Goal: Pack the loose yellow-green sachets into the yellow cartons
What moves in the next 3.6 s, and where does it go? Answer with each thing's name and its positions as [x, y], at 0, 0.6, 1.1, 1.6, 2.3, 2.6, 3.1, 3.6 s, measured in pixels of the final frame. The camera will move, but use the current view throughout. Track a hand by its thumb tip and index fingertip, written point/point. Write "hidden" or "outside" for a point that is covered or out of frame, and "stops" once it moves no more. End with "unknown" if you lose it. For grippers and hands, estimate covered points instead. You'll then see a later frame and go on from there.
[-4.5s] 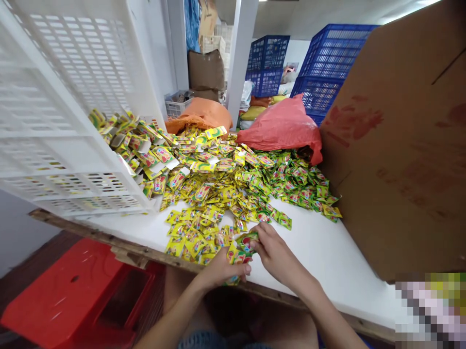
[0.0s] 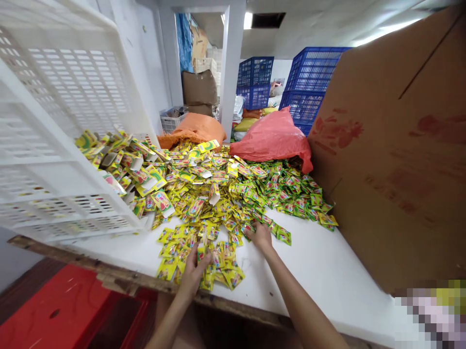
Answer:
yellow carton: [203, 254] [240, 279] [242, 284] [242, 279] [240, 274] [240, 277] [239, 282] [235, 281]
bunch of yellow-green sachets: [249, 230] [261, 273] [263, 296] [253, 269] [247, 260] [246, 266] hidden hidden
left hand: [211, 253]/[209, 247] [245, 269]/[245, 257] [250, 273]/[247, 258] [256, 286]/[253, 278] [254, 283]/[252, 275] [253, 280]/[250, 262] [242, 272]/[230, 256] [236, 267]/[237, 258]
right hand: [245, 230]/[251, 227] [257, 268]/[258, 264] [262, 301]/[262, 298] [260, 269]/[250, 264] [251, 267]/[245, 259] [247, 262]/[245, 261] [251, 274]/[253, 262] [245, 267]/[241, 262]

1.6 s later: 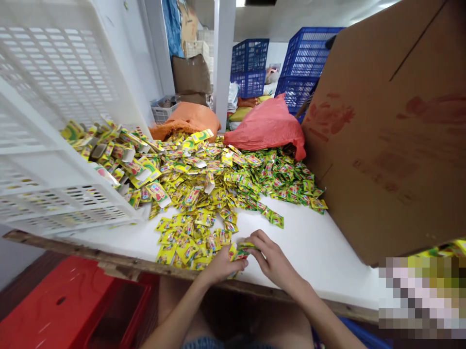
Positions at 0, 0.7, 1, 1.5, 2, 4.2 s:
bunch of yellow-green sachets: [246, 248] [240, 241] [239, 246] hidden hidden hidden
left hand: [248, 263]/[246, 257] [247, 260]/[246, 254] [246, 258]/[244, 243] [236, 252]/[225, 239] [230, 248]/[231, 240] [201, 228]/[197, 221]
right hand: [252, 248]/[243, 244] [245, 247]/[238, 240] [241, 242]/[239, 242] [245, 254]/[246, 242] [239, 247]/[235, 243] [259, 226]/[259, 221]

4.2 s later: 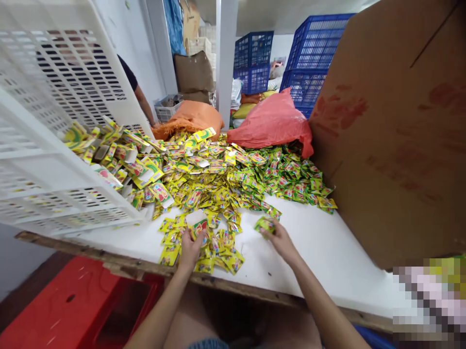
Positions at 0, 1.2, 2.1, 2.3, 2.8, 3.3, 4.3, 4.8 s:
yellow carton: [198, 228] [204, 231] [208, 232] [226, 240] [239, 253] [238, 256] stops
bunch of yellow-green sachets: [265, 226] [233, 239] [253, 256] [256, 268] [245, 238] [242, 241] [246, 241] [242, 246]
left hand: [204, 230]/[200, 223] [211, 234]/[209, 226] [218, 234]/[214, 229] [233, 242]/[235, 242] [252, 262]/[247, 261] [250, 260]/[248, 263] stops
right hand: [263, 228]/[264, 222] [235, 247]/[230, 234] [263, 263]/[255, 253] [260, 273]/[256, 267] [250, 238]/[246, 233] [247, 242]/[243, 240] [252, 240]/[250, 240] [246, 243]/[241, 241]

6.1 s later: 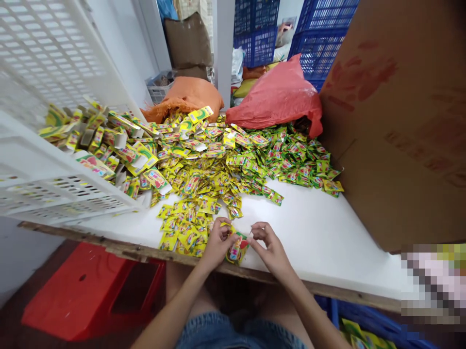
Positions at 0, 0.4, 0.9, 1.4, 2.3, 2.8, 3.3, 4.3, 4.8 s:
left hand: [238, 235]/[232, 226] [236, 235]/[235, 232] [231, 237]/[236, 232] [235, 235]/[238, 234] [234, 235]/[239, 233] [234, 237]/[242, 232] [230, 241]/[233, 230] [230, 236]/[231, 234] [232, 231]/[235, 234]
right hand: [249, 238]/[250, 230] [247, 239]/[243, 239] [242, 239]/[237, 233] [241, 237]/[239, 235] [244, 243]/[241, 238] [240, 242]/[239, 236] [239, 237]/[237, 237] [240, 234]/[234, 237] [244, 235]/[239, 236]

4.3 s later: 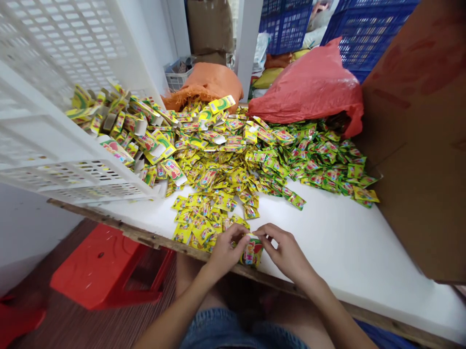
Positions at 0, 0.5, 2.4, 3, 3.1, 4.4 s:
yellow carton: [175, 172] [175, 172] [177, 169] [244, 233] [249, 232] [227, 233]
left hand: [250, 238]/[251, 236] [253, 233]/[256, 236] [182, 177]/[176, 161] [242, 234]/[244, 239] [246, 239]/[245, 236] [236, 231]/[237, 223]
right hand: [262, 237]/[255, 239] [265, 238]/[259, 238] [269, 265]/[263, 254] [246, 244]/[248, 220] [245, 242]/[243, 222] [262, 247]/[267, 241]

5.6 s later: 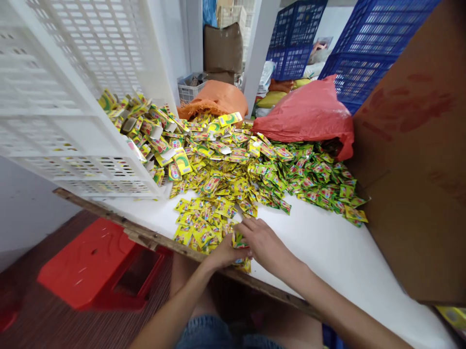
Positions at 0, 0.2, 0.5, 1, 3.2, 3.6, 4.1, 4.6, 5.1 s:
yellow carton: [182, 162] [182, 162] [182, 162] [182, 162] [196, 178] [220, 234] [222, 239] stops
bunch of yellow-green sachets: hidden hidden hidden hidden hidden [291, 208] [259, 243] [246, 256] [248, 263]
left hand: [252, 253]/[252, 245] [251, 253]/[253, 245] [250, 253]/[250, 236] [247, 244]/[245, 235] [195, 175]/[195, 172] [225, 226]/[223, 222] [228, 230]/[224, 225] [229, 231]/[226, 225] [234, 239]/[234, 235]
right hand: [246, 239]/[237, 236] [246, 233]/[242, 229] [245, 247]/[242, 241] [256, 246]/[251, 243] [285, 246]/[280, 243] [289, 209]/[290, 206] [264, 240]/[265, 248] [246, 256]/[241, 249] [255, 272]/[244, 256]

